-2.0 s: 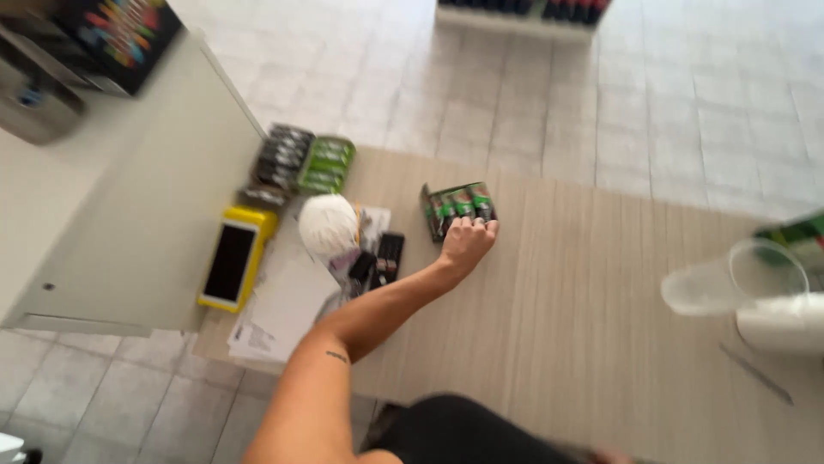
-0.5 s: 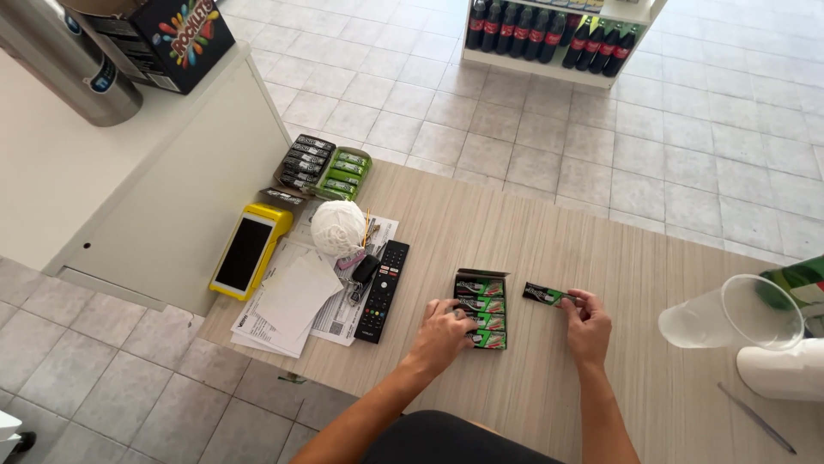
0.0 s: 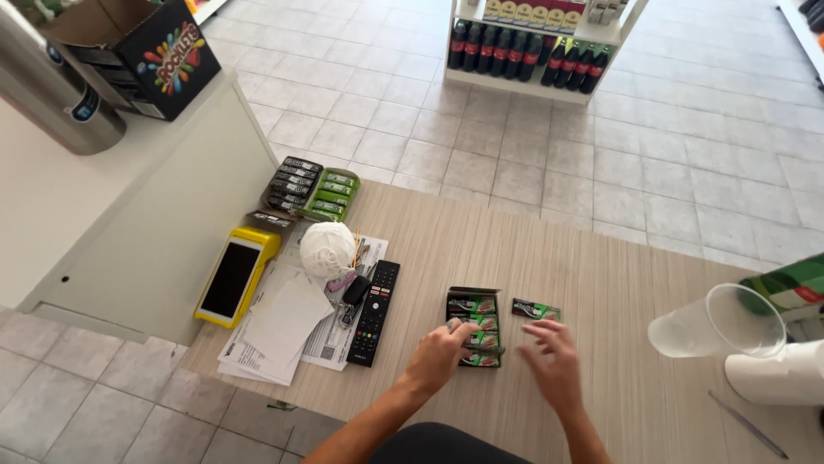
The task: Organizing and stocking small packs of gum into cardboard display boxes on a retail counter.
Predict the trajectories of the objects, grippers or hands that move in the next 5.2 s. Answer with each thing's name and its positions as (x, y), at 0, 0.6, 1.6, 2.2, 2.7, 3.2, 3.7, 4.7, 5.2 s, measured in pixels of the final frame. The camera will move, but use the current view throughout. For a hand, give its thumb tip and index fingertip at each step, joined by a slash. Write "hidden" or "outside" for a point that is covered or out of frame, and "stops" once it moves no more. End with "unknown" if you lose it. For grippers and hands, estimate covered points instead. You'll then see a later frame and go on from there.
black and green gum pack: hidden hidden (482, 316) (513, 346) (537, 343) (537, 337) (531, 335) hidden hidden
black and green gum pack: hidden hidden hidden hidden hidden (475, 303) (513, 320) (541, 304) (541, 304)
left hand: (467, 351)/(479, 330) (458, 303)/(469, 295) (475, 323)/(467, 316) (502, 348)/(502, 341) (459, 341)/(465, 322) (463, 333)/(469, 309) (491, 341)/(490, 320) (480, 363)/(485, 330) (466, 363)/(474, 342)
right hand: (521, 345)/(524, 329) (550, 333)/(561, 329) (537, 331)/(540, 321) (524, 349)/(540, 325) (547, 339)/(566, 342) (549, 332)/(563, 342) (528, 321)/(536, 310) (551, 331)/(566, 322) (550, 326)/(570, 326)

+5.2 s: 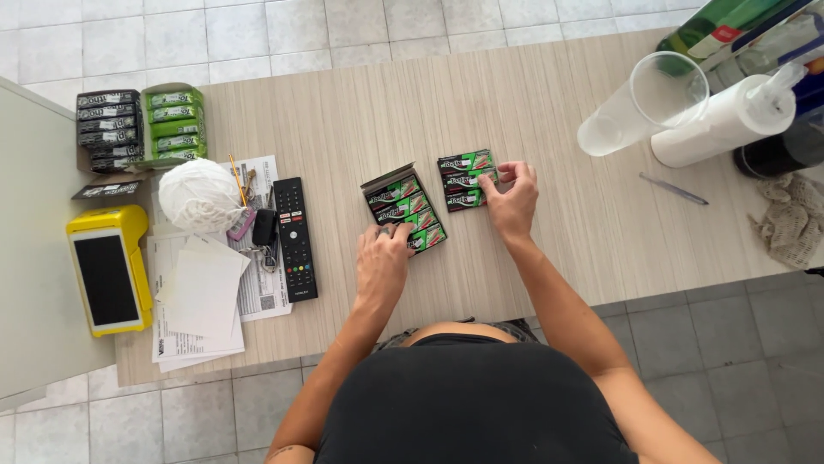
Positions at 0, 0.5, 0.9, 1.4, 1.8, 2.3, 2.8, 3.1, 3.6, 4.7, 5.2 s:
black and green gum pack: (420, 237) (436, 233) (474, 197) (470, 197) (468, 199) (466, 201) (466, 201) (466, 201) hidden hidden hidden
black and green gum pack: hidden hidden hidden (396, 186) (451, 197) (464, 160) (463, 160) (463, 160) (463, 160) hidden hidden
black and green gum pack: hidden hidden hidden hidden hidden (404, 205) (463, 184) (467, 180) (469, 179) hidden hidden
black and green gum pack: hidden hidden hidden hidden hidden hidden hidden (411, 223) (447, 218) (469, 198) (469, 198)
left hand: (410, 253)/(410, 229) (425, 247)/(425, 234) (393, 215)/(395, 199) (392, 203)/(389, 190) (422, 214)/(419, 197) (401, 220)/(398, 200) (417, 232)/(412, 199) (408, 240)/(407, 210) (437, 232)/(428, 214) (394, 214)/(393, 196) (384, 208)/(381, 189)
right hand: (481, 179)/(501, 171) (454, 228)/(457, 200) (490, 195)/(500, 185) (487, 189)/(497, 185) (465, 178)/(470, 169) (473, 147)/(488, 143) (466, 179)/(483, 164) (476, 172)/(502, 156) (455, 218)/(462, 195) (473, 160)/(483, 146) (477, 153)/(491, 146)

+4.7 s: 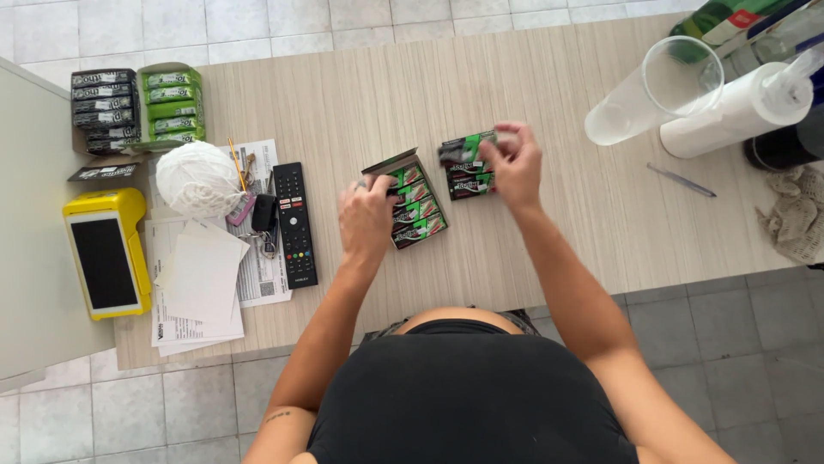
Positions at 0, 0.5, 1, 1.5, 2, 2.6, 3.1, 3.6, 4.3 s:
black and green gum pack: hidden (396, 177) (414, 179) (473, 162) (482, 168) stops
black and green gum pack: hidden hidden hidden (405, 190) (451, 198) (479, 184) (485, 190) stops
black and green gum pack: hidden hidden hidden (410, 210) (412, 209) (414, 208) (471, 154) stops
left hand: (397, 203)/(396, 183) (386, 196)/(384, 177) (410, 195)/(398, 185) (395, 210)/(393, 190) (436, 212)/(431, 201) (403, 223)/(402, 196) (407, 235)/(410, 207) (403, 226)/(406, 206) (409, 227)/(402, 200)
right hand: (478, 148)/(489, 134) (482, 142)/(497, 134) (430, 190)/(436, 154) (492, 158)/(503, 149) (452, 206)/(458, 176) (485, 184)/(511, 169) (481, 152)/(490, 143) (480, 150)/(487, 147) (423, 209)/(425, 203)

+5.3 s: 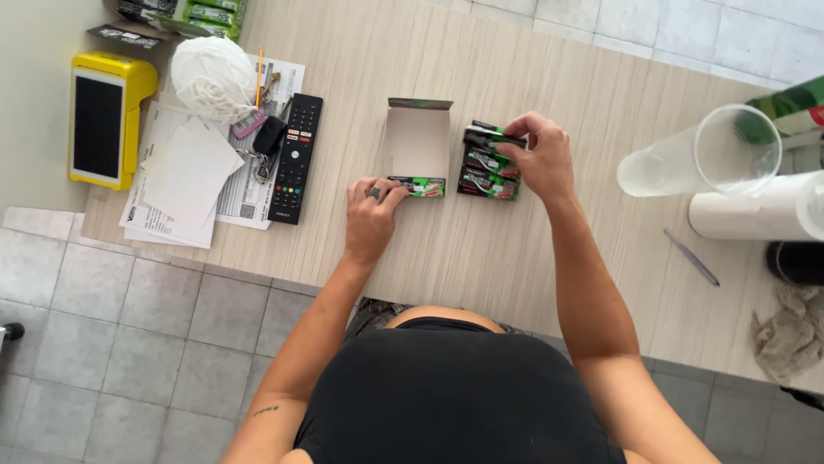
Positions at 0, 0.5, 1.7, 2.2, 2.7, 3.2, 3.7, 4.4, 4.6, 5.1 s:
black and green gum pack: hidden hidden (503, 145) (492, 145) (415, 129) stops
black and green gum pack: (495, 136) (495, 136) (414, 147) stops
black and green gum pack: (489, 161) (489, 161) (489, 161) (489, 161) (489, 161) (477, 156) (489, 154) (420, 191) stops
black and green gum pack: (488, 184) (488, 184) (488, 184) (488, 184) (488, 184) (488, 184) (488, 184) (478, 186) (485, 188) (416, 172)
black and green gum pack: (494, 137) (415, 167) (419, 171) (419, 171) (419, 171) (419, 171) (419, 171) (419, 171) (419, 171) hidden
left hand: (402, 192)/(406, 195) (404, 191)/(409, 192) (416, 198)/(414, 175) (430, 201)/(413, 162) (430, 202)/(412, 161) (430, 203)/(411, 157) (431, 204)/(393, 147) (424, 202)/(403, 192) stops
right hand: (493, 150)/(504, 135) (423, 167)/(424, 161) (425, 147)/(424, 142) (498, 148)/(500, 136) (419, 128)/(419, 123) (467, 149)/(469, 136) (488, 164)/(497, 154) (461, 191)/(466, 169) (489, 205)/(490, 180) (416, 180)/(418, 164)

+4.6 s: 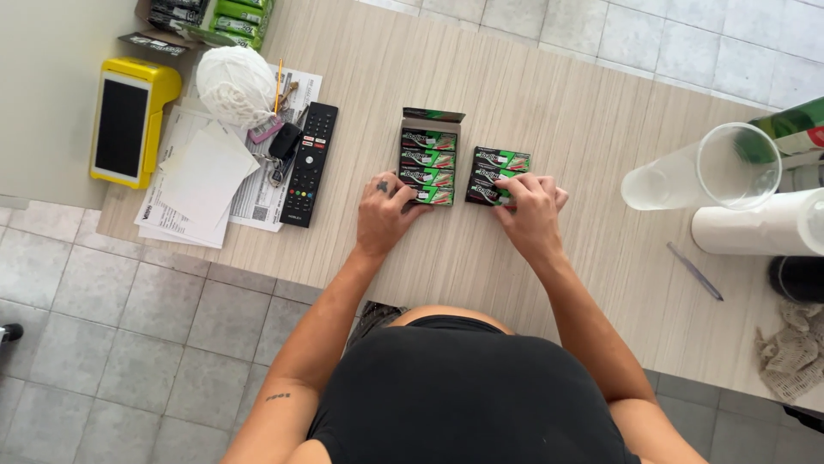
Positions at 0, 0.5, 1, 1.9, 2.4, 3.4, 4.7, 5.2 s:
black and green gum pack: (502, 159) (502, 159) (502, 159) (502, 159) (504, 155) (427, 131) (425, 138) (425, 138)
black and green gum pack: (493, 177) (493, 177) (494, 172) (425, 152) stops
black and green gum pack: hidden (498, 196) (498, 196) (498, 196) (498, 196) hidden (433, 185) (426, 193)
black and green gum pack: (493, 192) (425, 175) stops
left hand: (429, 206)/(412, 197) (429, 205)/(414, 197) (430, 205)/(415, 195) (431, 204)/(423, 187) (429, 204)/(423, 186) (429, 203)/(423, 185) (432, 203)/(412, 163) (427, 206)/(423, 183)
right hand: (495, 211)/(497, 186) (425, 185)/(427, 169) (492, 178)/(492, 165) (430, 156)/(432, 148) (513, 170)/(517, 152) (441, 137)/(443, 135) (443, 202)/(441, 180) (458, 200)/(456, 191)

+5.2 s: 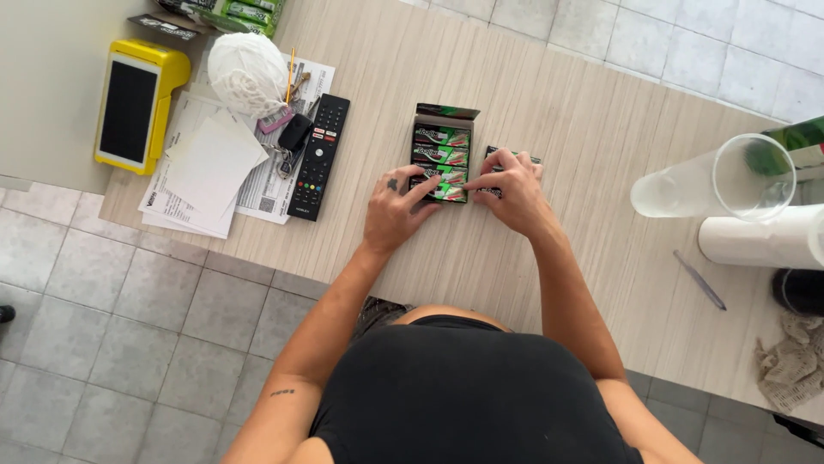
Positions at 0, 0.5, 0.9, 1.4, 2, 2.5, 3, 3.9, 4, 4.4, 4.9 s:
black and green gum pack: (514, 156) (514, 156) (514, 156) (514, 156) (514, 156) (514, 156) (512, 151) (442, 132) stops
black and green gum pack: hidden (507, 177) (509, 176) (442, 173) stops
black and green gum pack: hidden (501, 195) (501, 195) (504, 197) (508, 198) (445, 152) stops
left hand: (440, 204)/(437, 180) (439, 201)/(436, 191) (438, 202)/(436, 192) (444, 200)/(436, 190) (446, 201)/(446, 182) (444, 200)/(445, 183) (450, 202)/(445, 165) (451, 203)/(437, 158) (450, 191)/(428, 146) (429, 139)/(408, 119) (429, 210)/(410, 172)
right hand: (471, 198)/(469, 190) (508, 207)/(516, 179) (510, 198)/(523, 171) (449, 169)/(448, 162) (509, 212)/(517, 197) (446, 143)/(451, 135) (512, 162)/(523, 140) (455, 131)/(458, 129) (467, 134)/(469, 125) (493, 156)/(491, 122) (527, 179)/(533, 173)

